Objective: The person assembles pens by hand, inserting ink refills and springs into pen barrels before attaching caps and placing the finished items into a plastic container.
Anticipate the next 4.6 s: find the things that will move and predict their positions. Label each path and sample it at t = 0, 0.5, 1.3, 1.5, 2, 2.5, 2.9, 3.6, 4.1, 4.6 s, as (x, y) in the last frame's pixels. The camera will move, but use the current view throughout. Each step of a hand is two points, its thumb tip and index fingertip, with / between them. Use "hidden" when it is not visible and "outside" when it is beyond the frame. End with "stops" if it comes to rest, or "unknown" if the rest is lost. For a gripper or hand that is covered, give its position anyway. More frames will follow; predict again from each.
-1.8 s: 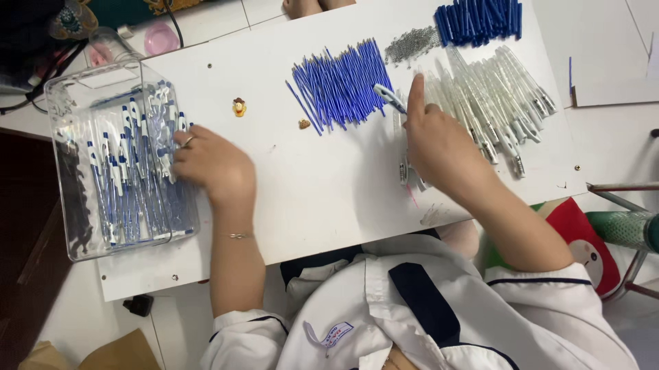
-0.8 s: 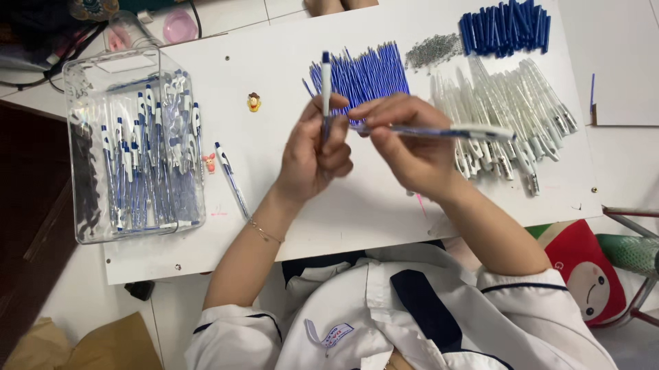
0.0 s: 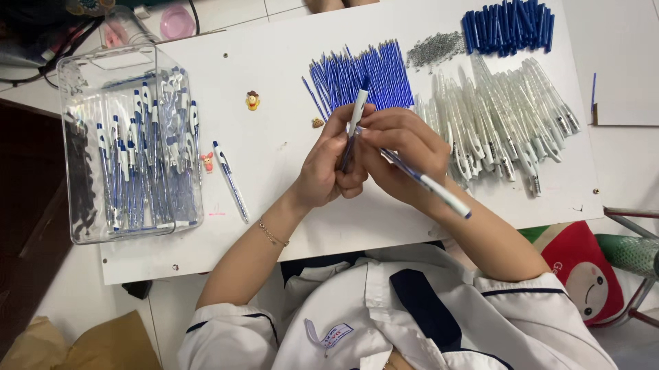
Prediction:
blue and white retractable pen: (414, 174) (433, 135) (452, 153) (456, 157) (466, 167) (541, 89) (581, 87) (516, 87) (473, 67) (468, 57)
clear pen with white clip: (354, 123) (371, 136) (372, 150) (367, 147) (377, 126) (492, 58) (514, 46) (471, 46) (454, 45) hidden
clear pen with white clip: (231, 182) (231, 182) (231, 182) (231, 182) (231, 182) (231, 182) (231, 182) (231, 182) (231, 182) (244, 159)
left hand: (345, 139)/(368, 109) (360, 142)/(384, 125) (377, 149)/(380, 100) (372, 144)/(374, 98) (342, 109)/(338, 102) (378, 140)/(393, 142) (375, 136)/(388, 137) (327, 112)/(325, 131) (337, 105)/(320, 126) (241, 168)/(224, 142)
right hand: (358, 133)/(361, 136) (396, 103)/(386, 90) unknown

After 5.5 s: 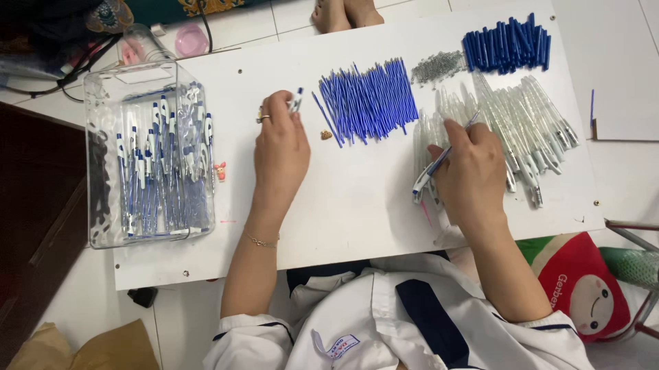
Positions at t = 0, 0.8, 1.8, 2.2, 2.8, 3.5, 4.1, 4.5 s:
blue and white retractable pen: (443, 157) (430, 144) (389, 174) (421, 163) (405, 173) (453, 127) (492, 15) (478, 21)
clear pen with white clip: (291, 107) (312, 100) (349, 120) (348, 121) (352, 123) (364, 146) (361, 158) (388, 130)
left hand: (290, 119)/(289, 99) (315, 110)/(310, 102) (347, 130)/(346, 119) (346, 129)/(346, 119) (349, 133)/(349, 125) (370, 147)/(379, 137) (361, 135)/(364, 119) (351, 123)/(353, 115)
right hand: (432, 147)/(450, 124) (414, 121)/(422, 105) (350, 144)/(352, 141) (386, 139)/(378, 140) (361, 146)/(362, 146) (407, 103)/(402, 113) (482, 19)/(495, 22) (494, 25)/(497, 40)

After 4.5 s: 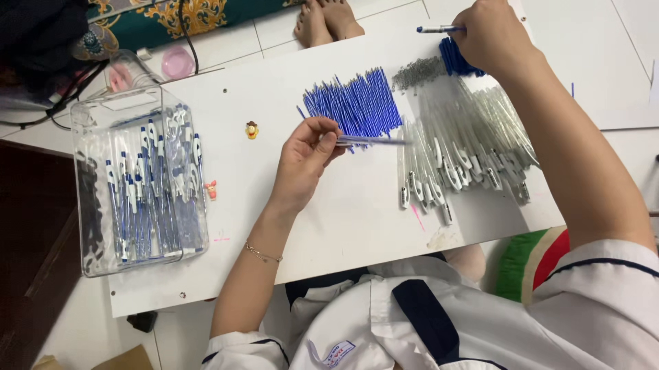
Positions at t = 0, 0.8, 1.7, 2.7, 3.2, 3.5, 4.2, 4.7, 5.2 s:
blue and white retractable pen: (451, 29) (435, 46) (416, 94) (406, 68) (409, 158) (406, 163) (409, 214) (344, 271) (348, 272)
clear pen with white clip: (369, 141) (349, 107) (399, 59) hidden hidden hidden hidden hidden hidden
bunch of blue and white pens: hidden hidden hidden hidden (130, 181) (133, 183) (140, 186) (148, 171) (77, 142)
left hand: (334, 135)/(335, 128) (321, 131)/(324, 128) (341, 144)/(350, 135) (313, 128)/(298, 150) (310, 134)/(306, 134) (148, 178)/(148, 167) (172, 165)/(95, 163) (170, 152)/(132, 165) (105, 168)/(98, 155)
right hand: (466, 32)/(470, 45) (441, 42)/(427, 42) (367, 89)/(359, 85) (405, 75)/(434, 74) (417, 168)/(431, 136) (412, 171)/(433, 135) (392, 191)/(402, 175) (336, 241)/(333, 240) (339, 239)/(335, 242)

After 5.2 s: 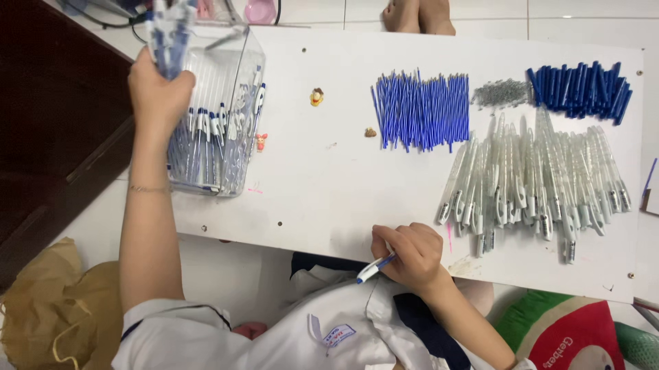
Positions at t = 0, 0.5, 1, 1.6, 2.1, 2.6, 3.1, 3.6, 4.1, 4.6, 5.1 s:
blue and white retractable pen: (381, 264) (380, 265) (382, 267) (380, 263) (383, 263) (382, 263) (504, 269) (484, 170) (488, 183) (483, 182) (532, 163)
bunch of blue and white pens: (168, 49) (112, 59) (123, 46) (270, 56) (281, 109) stops
clear pen with white clip: hidden hidden hidden hidden hidden hidden (350, 24) (425, 101) (440, 115) (446, 111) (449, 129)
left hand: (183, 84)/(181, 70) (149, 77)/(132, 65) (153, 51)/(127, 32) (276, 77)/(260, 78) (284, 112)/(268, 78) (319, 119)/(296, 84) (348, 49)/(357, 45) (415, 127)/(441, 112) (432, 147)/(444, 132) (431, 142)/(442, 131) (432, 147)/(444, 140)
right hand: (382, 229)/(378, 230) (379, 230)/(377, 232) (377, 232)/(376, 233) (377, 229)/(376, 229) (374, 230)/(372, 229) (372, 229)/(372, 228) (480, 224)/(436, 221) (438, 131)/(453, 132) (449, 142)/(461, 144) (449, 131)/(458, 136) (500, 101)/(490, 102)

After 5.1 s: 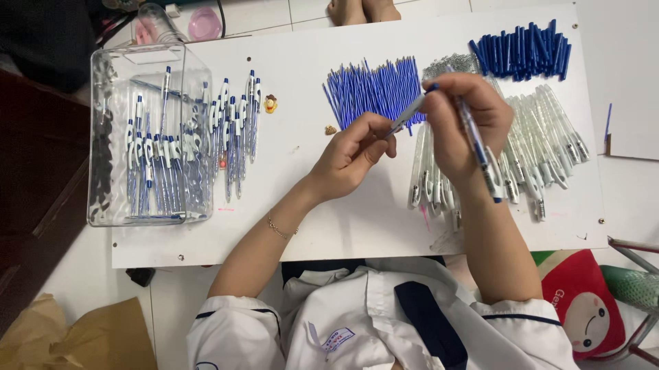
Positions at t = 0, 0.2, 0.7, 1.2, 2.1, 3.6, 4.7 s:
blue and white retractable pen: (478, 144) (505, 140) (580, 94) (579, 44) (451, 133) (527, 40) (460, 185)
clear pen with white clip: (396, 123) (394, 128) (378, 123) (369, 114) (394, 86) (450, 29) hidden
dark blue pen plunger: (432, 88) (439, 101) (491, 58) hidden hidden hidden hidden
left hand: (385, 143)/(395, 134) (380, 140)/(393, 132) (380, 134)/(393, 115) (366, 125)/(377, 85) (344, 100)/(342, 97) (359, 118)/(356, 129) (270, 118)/(249, 111)
right hand: (437, 89)/(428, 91) (452, 81)/(457, 101) (533, 37)/(519, 26) (513, 12)/(516, 11) (395, 113)/(391, 87) (445, 22)/(456, 32) (469, 154)/(475, 147)

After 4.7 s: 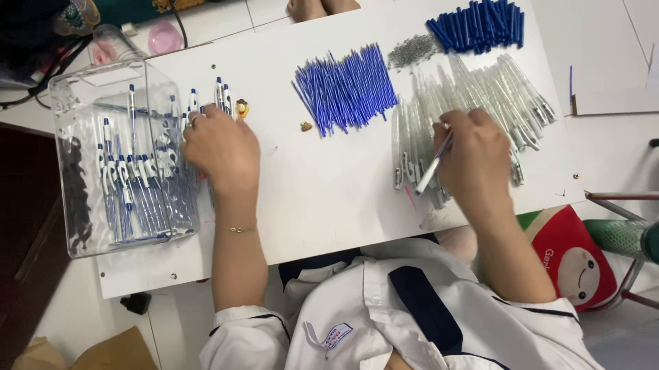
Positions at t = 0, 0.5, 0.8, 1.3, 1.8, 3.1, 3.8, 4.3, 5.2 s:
blue and white retractable pen: (436, 161) (425, 152) (410, 130) (421, 148) (432, 149) (465, 115) (458, 20) (448, 23) hidden
clear pen with white clip: hidden hidden (270, 54) (349, 110) (359, 122) (365, 135) (333, 127) (340, 124) hidden
dark blue pen plunger: hidden hidden hidden (359, 69) (377, 84) (402, 102) (442, 35) hidden hidden
left hand: (240, 123)/(217, 118) (243, 118)/(224, 119) (275, 91)/(292, 88) (337, 134)/(360, 136) (343, 139)/(367, 144) (353, 148)/(368, 151) (338, 119)/(346, 86) (314, 91)/(320, 89) (357, 123)/(365, 112)
right hand: (440, 129)/(444, 122) (413, 100)/(411, 90) (357, 105)/(357, 88) (376, 129)/(388, 123) (373, 133)/(387, 131) (420, 77)/(423, 91) (442, 13)/(451, 12) (427, 25)/(432, 11) unknown

